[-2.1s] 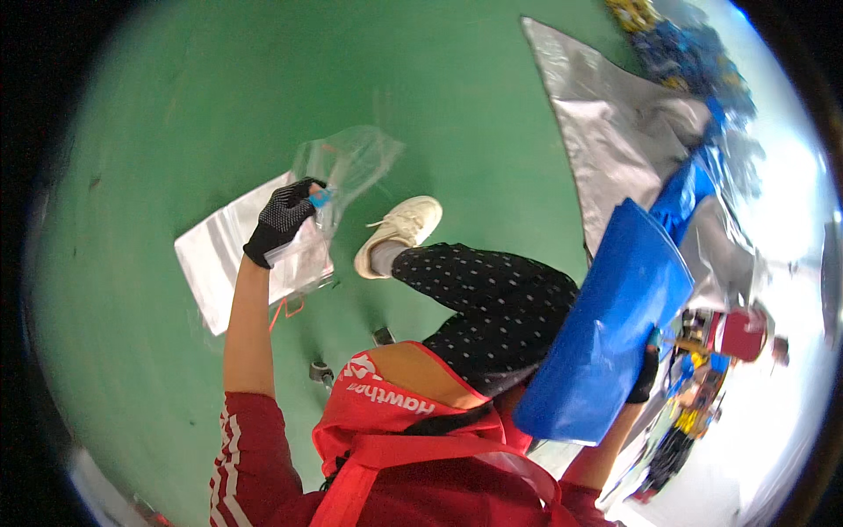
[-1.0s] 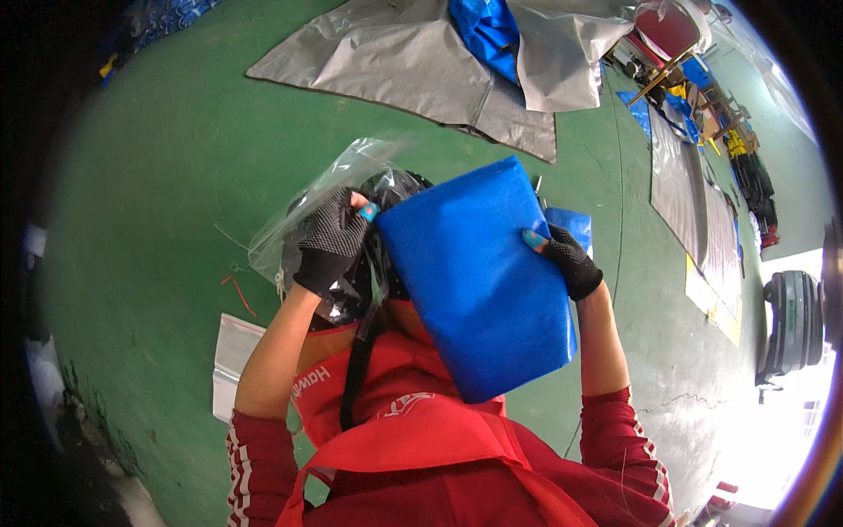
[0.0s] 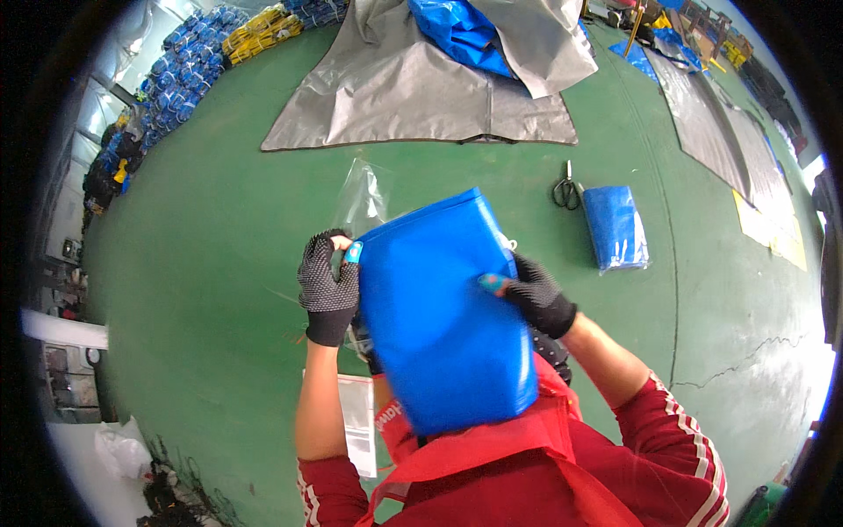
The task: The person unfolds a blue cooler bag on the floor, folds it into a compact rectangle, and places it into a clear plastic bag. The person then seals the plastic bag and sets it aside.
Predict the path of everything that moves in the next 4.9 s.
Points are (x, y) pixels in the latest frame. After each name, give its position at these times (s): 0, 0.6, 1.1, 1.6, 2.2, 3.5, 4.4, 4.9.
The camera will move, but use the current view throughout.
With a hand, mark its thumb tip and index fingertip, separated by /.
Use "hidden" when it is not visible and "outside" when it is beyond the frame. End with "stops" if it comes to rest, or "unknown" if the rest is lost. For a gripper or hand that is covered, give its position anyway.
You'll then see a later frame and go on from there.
folded blue cooler bag: (445, 316) (469, 294) (435, 336) (433, 329) (431, 326) (408, 329) (423, 341) (398, 263)
clear plastic bag: (361, 217) (370, 254) (362, 226) (370, 218) (367, 229) (380, 248) (407, 295) (397, 257)
left hand: (352, 244)/(348, 245) (355, 242)/(355, 243) (366, 287)/(369, 273) (384, 280)/(386, 260) (375, 246)/(374, 235) (343, 303)/(329, 288) (369, 374)/(356, 338) (381, 338)/(385, 318)
right hand: (492, 274)/(492, 242) (507, 256)/(493, 235) (429, 223)/(423, 244) (442, 220)/(436, 218) (445, 217)/(439, 219) (438, 298)/(435, 272) (482, 325)/(467, 295) (504, 318)/(482, 263)

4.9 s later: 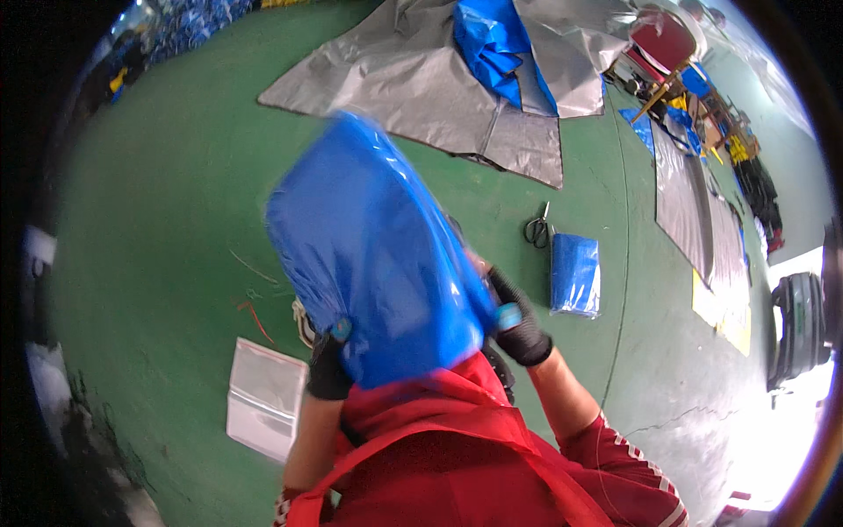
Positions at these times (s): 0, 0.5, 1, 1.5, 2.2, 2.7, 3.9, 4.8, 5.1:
folded blue cooler bag: (379, 257) (452, 248) (427, 156) (372, 179) (384, 174) hidden (365, 314) (365, 304) (384, 306)
clear plastic bag: (379, 250) (446, 266) (423, 214) (369, 233) (388, 233) (780, 214) (360, 290) (362, 282) (377, 290)
left hand: (341, 327)/(345, 307) (380, 305)/(324, 205) (219, 187)/(248, 150) (204, 197)/(239, 181) (198, 180)/(222, 165) (122, 156)/(163, 128) (286, 220)/(298, 217) (284, 228)/(270, 199) (393, 255)/(392, 219)
right hand: (478, 336)/(461, 279) (506, 253)/(520, 164) (503, 130)/(481, 122) (493, 127)/(464, 125) (499, 156)/(474, 140) (574, 82)/(552, 70) (319, 210)/(313, 199) (541, 85)/(541, 76) (387, 188)/(382, 185)

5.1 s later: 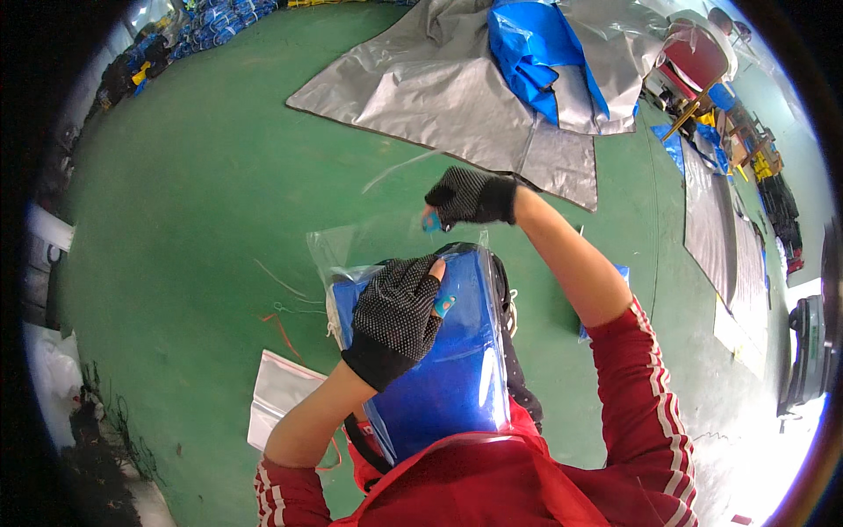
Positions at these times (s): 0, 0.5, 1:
clear plastic bag: (421, 336) (427, 353) (429, 351)
thin adhesive backing strip: (399, 167) (350, 240) (350, 240)
left hand: (440, 301)/(441, 264) (341, 313)/(327, 280) (295, 293)/(302, 265)
right hand: (433, 225)/(426, 219) (440, 291)/(457, 289) (469, 307)/(466, 293)

